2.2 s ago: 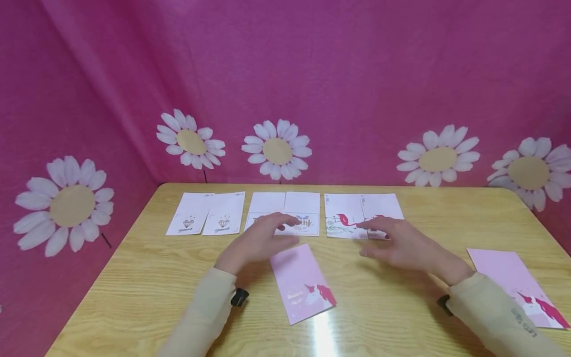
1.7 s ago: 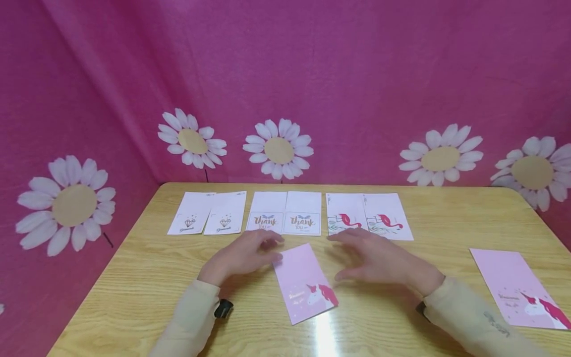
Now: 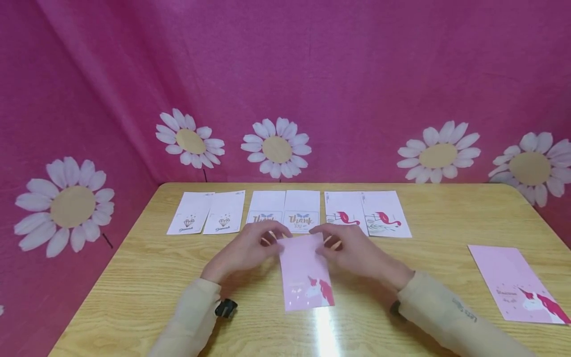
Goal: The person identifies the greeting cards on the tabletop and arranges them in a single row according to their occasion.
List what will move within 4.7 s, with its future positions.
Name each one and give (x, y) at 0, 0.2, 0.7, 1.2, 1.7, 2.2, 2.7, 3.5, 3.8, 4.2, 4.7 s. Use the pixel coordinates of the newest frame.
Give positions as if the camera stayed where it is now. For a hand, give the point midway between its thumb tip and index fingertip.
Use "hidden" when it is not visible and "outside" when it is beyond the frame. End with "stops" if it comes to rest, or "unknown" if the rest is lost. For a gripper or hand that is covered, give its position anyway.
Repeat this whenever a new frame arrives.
pink unicorn greeting card: (305, 272) (309, 262) (320, 246) (332, 232) (345, 231) (369, 228) (393, 229) (418, 218) (425, 209) (426, 204) (432, 204)
left hand: (291, 240) (293, 231) (304, 216) (312, 219) (324, 217) (346, 214) (369, 215) (394, 206) (400, 197) (402, 193) (399, 200)
right hand: (315, 240) (320, 233) (336, 220) (353, 212) (366, 217) (389, 215) (414, 215) (440, 205) (443, 199) (442, 194) (446, 193)

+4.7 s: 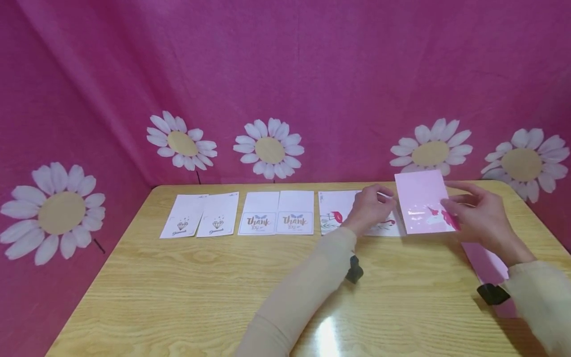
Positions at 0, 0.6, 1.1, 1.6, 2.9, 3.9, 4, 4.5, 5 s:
left hand: (392, 199) (395, 215) (395, 218) (400, 217) (400, 216) (415, 214) (422, 217) (452, 239) (460, 254)
right hand: (439, 191) (442, 196) (435, 203) (434, 204) (430, 208) (450, 206) (455, 210) (486, 238) (496, 261)

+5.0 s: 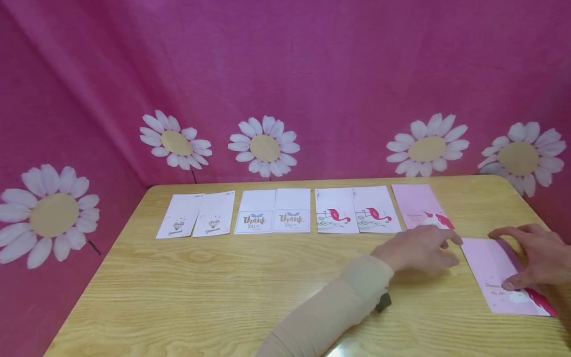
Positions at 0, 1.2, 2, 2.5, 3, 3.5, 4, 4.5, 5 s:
pink unicorn greeting card: (504, 275) (474, 296) (468, 294) (456, 286) (455, 279) (454, 248) (465, 237) (473, 224) (478, 214)
left hand: (457, 250) (435, 269) (431, 260) (431, 252) (434, 246) (423, 224) (429, 217) (440, 218) (437, 208)
right hand: (493, 256) (464, 272) (472, 272) (457, 267) (459, 259) (465, 227) (478, 218) (491, 213) (496, 210)

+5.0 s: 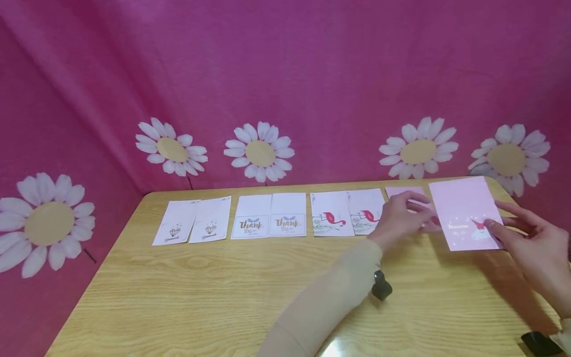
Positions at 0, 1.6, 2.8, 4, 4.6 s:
pink unicorn greeting card: (467, 213) (454, 208) (452, 208) (451, 207) hidden
right hand: (485, 209) (472, 202) (473, 203) (461, 210) unknown

